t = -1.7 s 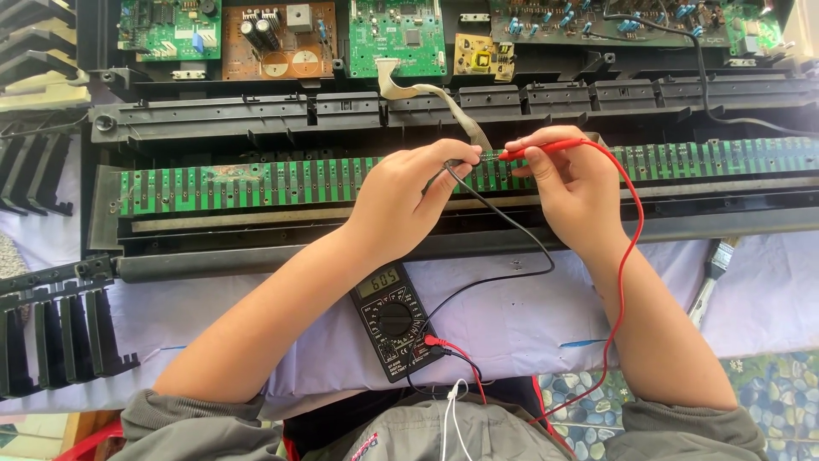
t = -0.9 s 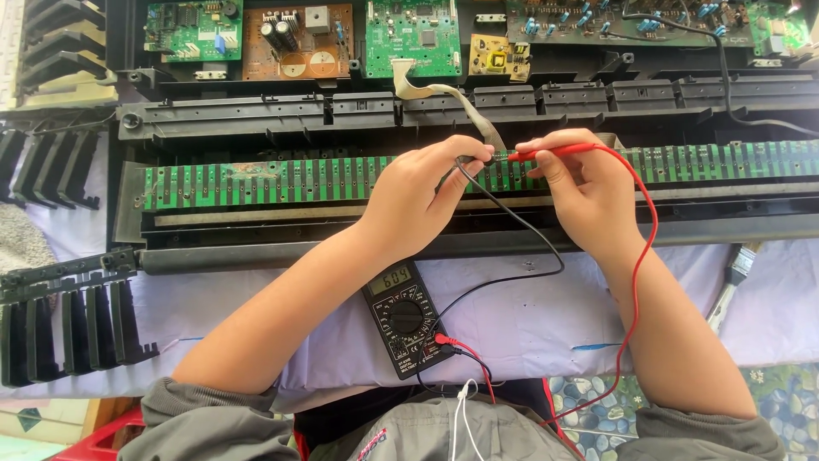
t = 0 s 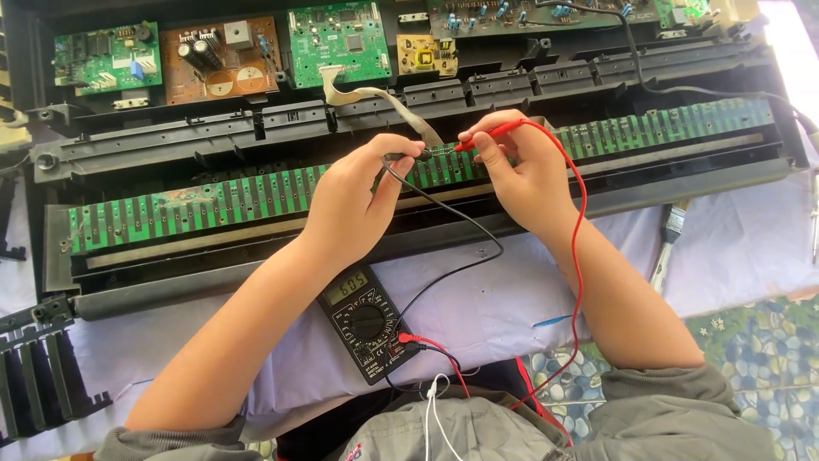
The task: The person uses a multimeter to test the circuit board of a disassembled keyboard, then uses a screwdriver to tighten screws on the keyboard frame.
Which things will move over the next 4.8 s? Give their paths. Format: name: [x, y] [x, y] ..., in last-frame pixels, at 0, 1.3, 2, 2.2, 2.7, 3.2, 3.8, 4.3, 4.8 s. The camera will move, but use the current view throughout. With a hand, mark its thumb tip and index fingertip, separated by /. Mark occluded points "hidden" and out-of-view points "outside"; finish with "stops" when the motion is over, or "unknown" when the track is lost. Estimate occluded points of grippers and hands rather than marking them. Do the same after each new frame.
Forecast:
red multimeter probe: [490, 134] [493, 132] [485, 136] [481, 139] [487, 136] [492, 137] [482, 146] [411, 167] [400, 306]
black multimeter probe: [404, 155] [405, 155] [403, 155] [409, 157] [405, 156] [403, 152] [318, 138] [234, 193] [383, 295]
left hand: [402, 161]/[417, 154] [401, 159]/[412, 155] [399, 159]/[413, 149] [407, 164]/[421, 154] [406, 163]/[419, 156] [396, 158]/[412, 150] [306, 135]/[318, 127] [216, 187]/[230, 177] [388, 302]/[391, 285]
right hand: [479, 136]/[472, 133] [484, 126]/[478, 124] [473, 134]/[472, 133] [470, 137]/[464, 136] [474, 133]/[470, 136] [478, 133]/[476, 134] [481, 143]/[466, 140] [428, 151]/[424, 156] [379, 295]/[363, 251]

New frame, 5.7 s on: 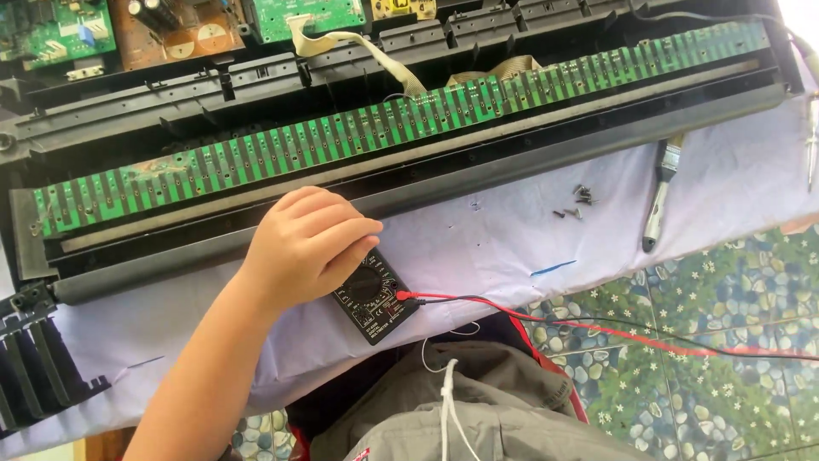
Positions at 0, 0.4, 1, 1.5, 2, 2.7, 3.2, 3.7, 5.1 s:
black digital multimeter: [371, 292] [371, 292] [365, 289] [745, 238] [739, 161] [719, 160] stops
red multimeter probe: [570, 314] [618, 327] hidden hidden hidden hidden hidden hidden hidden
black multimeter probe: [581, 319] [634, 334] hidden hidden hidden hidden hidden hidden hidden
clear-handled screwdriver with gold cap: [811, 143] [811, 143] [811, 143] [811, 143] [811, 143] [811, 143] [807, 133] hidden [26, 149]
left hand: [374, 235]/[371, 234] [391, 242]/[378, 243] [335, 209]/[332, 216] [339, 210]/[331, 221] [342, 204]/[334, 219] [331, 193]/[328, 206] [335, 195]/[329, 222] [318, 199]/[309, 222] outside

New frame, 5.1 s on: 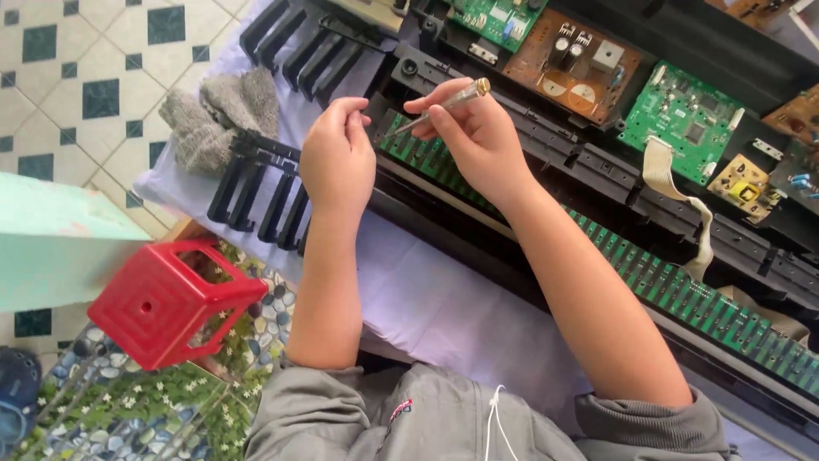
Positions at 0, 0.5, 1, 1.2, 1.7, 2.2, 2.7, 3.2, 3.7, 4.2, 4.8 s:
clear-handled screwdriver with gold cap: [445, 105] [427, 122] [432, 120] [430, 123] [449, 108] [453, 109] [457, 108] [454, 104] [455, 105] [444, 119] [442, 122]
left hand: [349, 118]/[366, 106] [349, 130]/[382, 118] [348, 133]/[382, 119] [350, 130]/[382, 119] [361, 124]/[379, 121] [366, 124]/[378, 121] [378, 120]/[382, 118] [381, 110]/[383, 116] [401, 85]/[382, 109] stops
right hand: [434, 109]/[424, 108] [417, 133]/[410, 126] [419, 129]/[413, 124] [418, 133]/[410, 127] [432, 115]/[424, 116] [434, 114]/[431, 111] [439, 112]/[439, 110] [435, 113]/[439, 109] [441, 111]/[448, 95] [425, 126]/[431, 116] [423, 130]/[420, 133]

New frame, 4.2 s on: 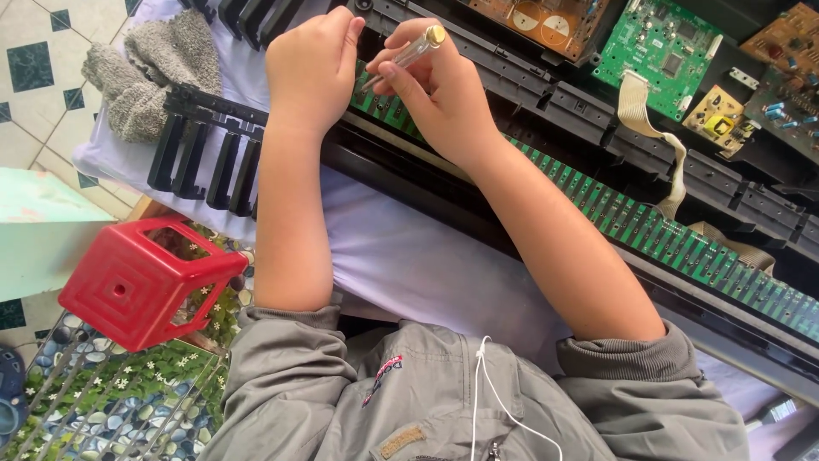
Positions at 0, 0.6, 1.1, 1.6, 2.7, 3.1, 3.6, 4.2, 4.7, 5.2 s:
left hand: [355, 21]/[340, 50] [354, 22]/[340, 50] [354, 20]/[343, 49] [353, 20]/[344, 45] [341, 34]/[348, 48] [342, 31]/[346, 50] [340, 30]/[339, 50] [342, 29]/[340, 50] [345, 26]/[349, 39] [347, 23]/[343, 44]
right hand: [384, 66]/[390, 53] [383, 71]/[380, 75] [377, 72]/[378, 78] [394, 52]/[393, 53] [379, 71]/[379, 64] [388, 61]/[385, 58] [390, 57]/[385, 58] [387, 60]/[385, 60] [383, 64]/[388, 64] [380, 69]/[382, 62]

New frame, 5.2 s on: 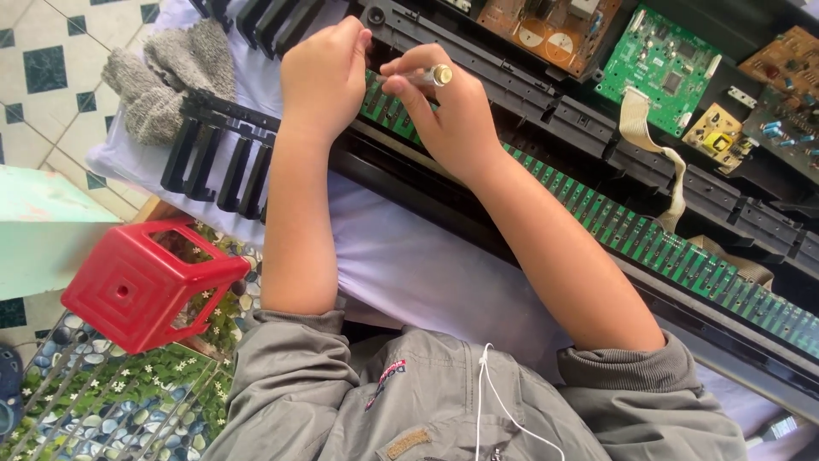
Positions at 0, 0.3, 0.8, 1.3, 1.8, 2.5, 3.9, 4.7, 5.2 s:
clear-handled screwdriver with gold cap: [417, 78] [421, 73] [434, 64] [437, 62] [440, 60] [422, 68] [426, 74] [400, 79] [395, 89]
right hand: [393, 80]/[395, 73] [400, 74]/[400, 71] [413, 65]/[415, 65] [415, 66]/[417, 63] [422, 57]/[421, 61] [403, 70]/[403, 71] [398, 84]/[405, 80] [379, 110]/[392, 89] [375, 111]/[395, 103]

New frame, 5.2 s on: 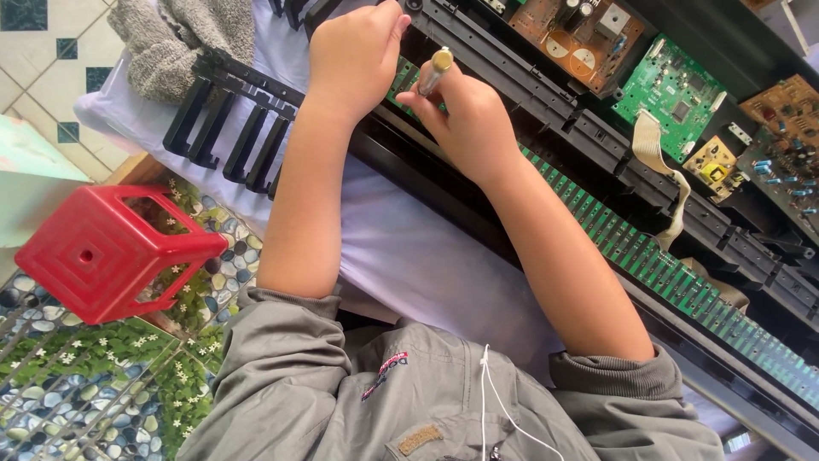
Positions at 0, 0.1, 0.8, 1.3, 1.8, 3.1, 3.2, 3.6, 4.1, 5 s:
clear-handled screwdriver with gold cap: [430, 77] [431, 77] [460, 58] [462, 55] [456, 52] [474, 64] [473, 59] [473, 58] [475, 55] [473, 50]
right hand: [406, 97]/[427, 91] [405, 96]/[426, 93] [419, 75]/[434, 74] [423, 75]/[435, 73] [421, 77]/[437, 78] [432, 62]/[445, 71] [431, 66]/[442, 74] [432, 63]/[442, 73] stops

